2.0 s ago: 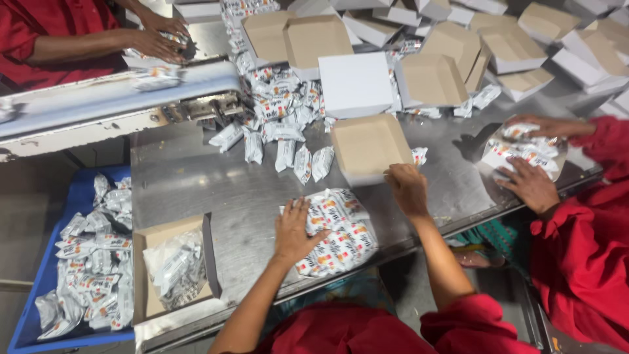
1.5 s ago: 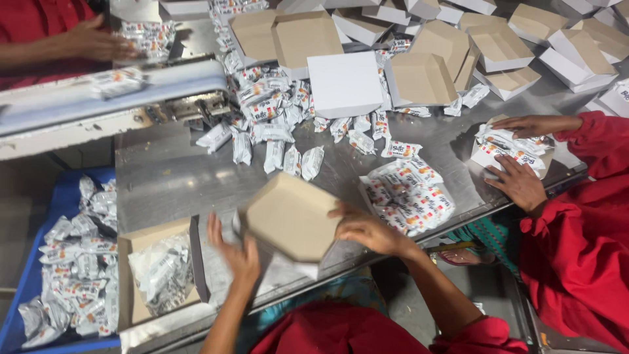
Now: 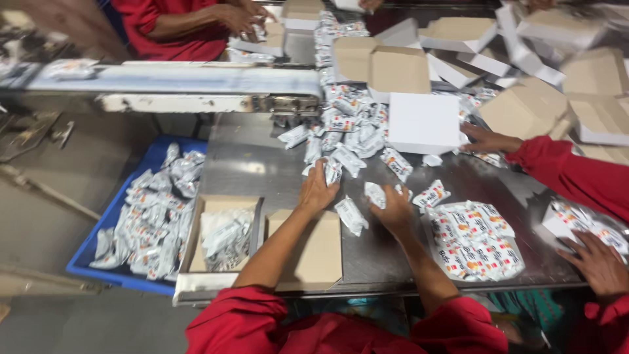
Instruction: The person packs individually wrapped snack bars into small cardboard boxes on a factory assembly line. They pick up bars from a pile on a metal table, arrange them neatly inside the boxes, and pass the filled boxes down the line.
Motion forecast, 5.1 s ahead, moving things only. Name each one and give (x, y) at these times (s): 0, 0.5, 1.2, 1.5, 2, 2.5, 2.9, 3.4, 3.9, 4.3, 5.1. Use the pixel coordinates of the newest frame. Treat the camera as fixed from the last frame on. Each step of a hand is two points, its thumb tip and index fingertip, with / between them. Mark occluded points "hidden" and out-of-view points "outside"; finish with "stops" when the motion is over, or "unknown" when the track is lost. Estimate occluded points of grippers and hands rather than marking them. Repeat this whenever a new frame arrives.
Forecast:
wrapped snack bar: (329, 172) (300, 264) (295, 266) (300, 268) (301, 267) (301, 264) hidden hidden hidden hidden hidden
wrapped snack bar: (375, 195) (319, 251) (311, 251) (318, 255) (320, 268) (316, 269) hidden hidden hidden hidden hidden
wrapped snack bar: (351, 216) (351, 216) (351, 216) (351, 216) (344, 247) (322, 262) (331, 274) (333, 267) (335, 269) (328, 266) (328, 266)
wrapped snack bar: hidden hidden (363, 205) (363, 205) (363, 205) (363, 205) (358, 211) (348, 251) (350, 261) stops
left hand: (335, 184)/(324, 161) (307, 268)/(295, 246) (298, 265)/(288, 243) (304, 268)/(298, 243) (326, 279)/(316, 250) (324, 282)/(316, 252) (346, 287)/(339, 251) (345, 288)/(332, 252) (336, 286)/(329, 251) (336, 256)/(326, 225) (324, 173)/(314, 170)
right hand: (369, 204)/(383, 190) (324, 260)/(326, 234) (315, 271)/(315, 246) (325, 254)/(327, 244) (350, 239)/(359, 228) (323, 261)/(334, 251) (356, 221)/(362, 205) (347, 251)/(359, 240) (347, 264)/(359, 242) (376, 225)/(394, 208) (371, 180)/(386, 174)

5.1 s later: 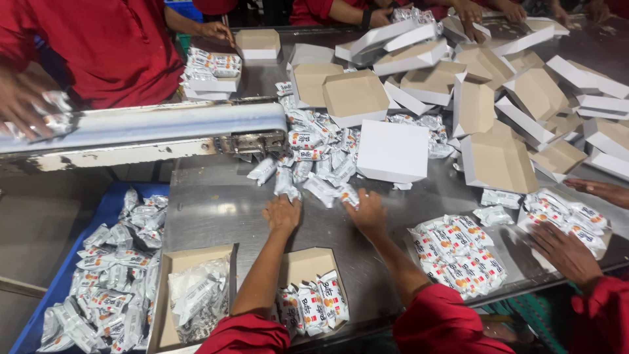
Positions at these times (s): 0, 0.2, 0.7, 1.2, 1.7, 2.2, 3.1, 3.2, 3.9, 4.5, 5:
bunch of wrapped snack bars: (348, 196) (335, 206) (344, 211) (336, 201) (319, 205) (305, 204) (301, 241) (293, 254) (290, 270) stops
left hand: (296, 201)/(285, 199) (288, 197)/(275, 192) (320, 211)/(323, 195) (295, 207)/(294, 190) (326, 204)/(310, 186) (322, 206)/(305, 190) (303, 266)/(296, 231) (296, 279)/(289, 243) (293, 285)/(283, 253) stops
right hand: (345, 204)/(360, 196) (335, 217)/(347, 205) (344, 220)/(357, 214) (338, 209)/(350, 193) (336, 213)/(342, 195) (339, 199)/(344, 184) (309, 244)/(325, 223) (298, 260)/(315, 237) (291, 261)/(298, 250) (290, 264)/(300, 245) (293, 267)/(302, 243)

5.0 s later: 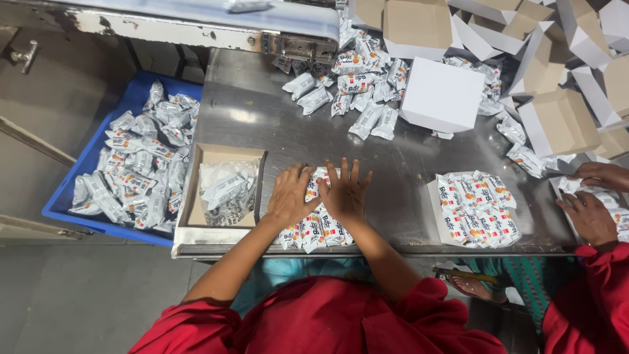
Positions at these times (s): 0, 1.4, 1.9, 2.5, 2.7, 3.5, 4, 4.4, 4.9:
cardboard box of snack bars: (475, 209) (475, 209) (475, 209) (465, 216) (483, 207) (490, 203) (492, 209) (490, 203) (490, 203)
small white cardboard box: (317, 211) (375, 192) (477, 198) (475, 196) (493, 187) (502, 185) (509, 190) (510, 185) (510, 185)
small white cardboard box: (441, 94) (441, 94) (441, 94) (441, 94) (441, 94) (455, 98) (442, 172) (369, 201) (361, 200)
bunch of wrapped snack bars: (317, 187) (381, 170) hidden hidden hidden hidden hidden hidden hidden
left hand: (320, 200)/(311, 167) (333, 200)/(319, 187) (430, 217)/(430, 211) (449, 230)/(443, 227) (434, 198)/(425, 199) (421, 100)/(412, 107) (436, 199)/(438, 195) (388, 208)/(381, 192) (359, 140)/(342, 113)
right hand: (319, 182)/(330, 163) (405, 160)/(407, 162) (487, 163)/(491, 157) (477, 164)/(483, 166) (511, 166)/(504, 170) (539, 185)/(542, 199) (540, 189)/(547, 203) (553, 173)/(582, 180) (369, 139)/(385, 128)

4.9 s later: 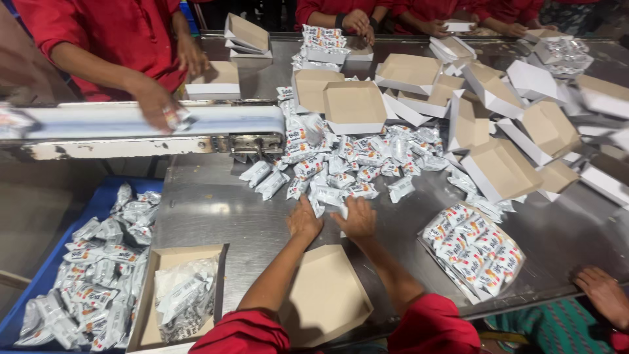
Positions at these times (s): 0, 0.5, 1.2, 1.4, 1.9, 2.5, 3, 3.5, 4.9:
bunch of wrapped snack bars: (329, 201) (332, 218) (331, 222) (336, 221) (336, 228) (326, 229) (325, 226) (328, 226) (325, 314)
left hand: (324, 219)/(303, 195) (327, 231)/(317, 211) (324, 226)/(312, 204) (323, 218)/(313, 203) (307, 210)/(310, 198) (308, 238)/(295, 221) (318, 249)/(297, 210) (316, 251)/(309, 207) (323, 345)/(297, 303)
right hand: (333, 216)/(346, 202) (345, 213)/(344, 207) (370, 205)/(375, 190) (368, 217)/(374, 205) (321, 237)/(339, 213) (329, 226)/(341, 211) (338, 225)/(348, 200) (349, 242)/(348, 207) (330, 339)/(335, 301)

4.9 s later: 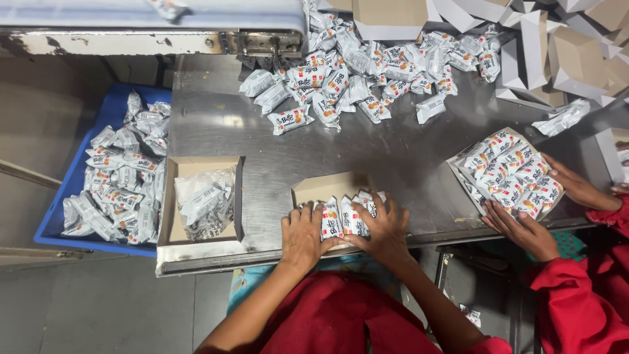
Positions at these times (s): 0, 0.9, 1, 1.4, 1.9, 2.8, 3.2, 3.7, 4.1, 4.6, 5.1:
bunch of wrapped snack bars: (344, 216) (330, 215) stops
bunch of wrapped snack bars: hidden hidden hidden (317, 98) (308, 124) (306, 138) (307, 142) (299, 139) (307, 136) (308, 139) (303, 134)
left hand: (341, 241)/(319, 204) (310, 154)/(299, 129) (301, 136)/(293, 110) (304, 117)/(291, 102) (306, 134)/(282, 126) (311, 150)/(299, 128) (310, 154)/(297, 136) (311, 154)/(295, 124) (326, 151)/(315, 123) (333, 150)/(323, 121) (309, 158)/(294, 116)
right hand: (347, 238)/(355, 206) (347, 143)/(355, 125) (335, 131)/(342, 114) (319, 113)/(330, 90) (327, 142)/(331, 122) (330, 138)/(338, 120) (335, 140)/(341, 141) (323, 110)/(306, 95) (336, 127)/(350, 111) (345, 134)/(354, 131) (316, 149)/(313, 115)

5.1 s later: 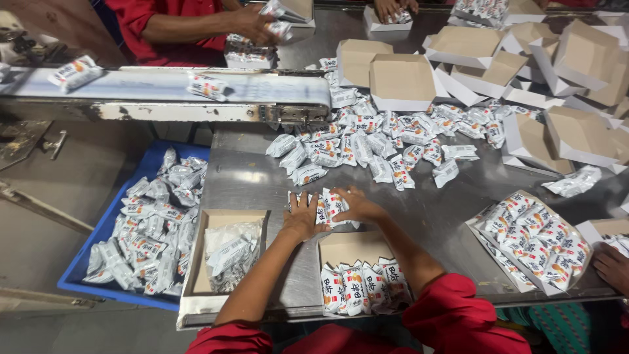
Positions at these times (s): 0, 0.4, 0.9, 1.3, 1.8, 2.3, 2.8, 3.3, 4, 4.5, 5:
small white cardboard box: (363, 273) (363, 273) (363, 273) (363, 273) (363, 273) (362, 293) (363, 298) (357, 293) (359, 288) (378, 280) (529, 242)
bunch of wrapped snack bars: (365, 287) (365, 287) (365, 287) (365, 287) (365, 287) (372, 331) (372, 339) (359, 330) (368, 317) (404, 308) (529, 263)
bunch of wrapped snack bars: (324, 208) (326, 206) (365, 251) (359, 263) (355, 265) (359, 263) (358, 266) (352, 266) (353, 263) (366, 253) (536, 220)
left hand: (331, 232)/(317, 192) (324, 228)/(316, 196) (361, 277)/(357, 242) (360, 283)/(349, 252) (356, 280)/(345, 255) (354, 279)/(341, 252) (354, 283)/(343, 254) (358, 286)/(348, 248) (350, 327)/(346, 258) (343, 264)/(326, 245) (343, 264)/(327, 236)
right hand: (335, 223)/(332, 190) (337, 221)/(334, 191) (380, 270)/(385, 240) (360, 273)/(372, 243) (359, 268)/(369, 247) (377, 260)/(376, 245) (378, 269)/(373, 249) (352, 264)/(359, 248) (375, 316)/(359, 260) (402, 267)/(402, 257) (578, 259)/(577, 249)

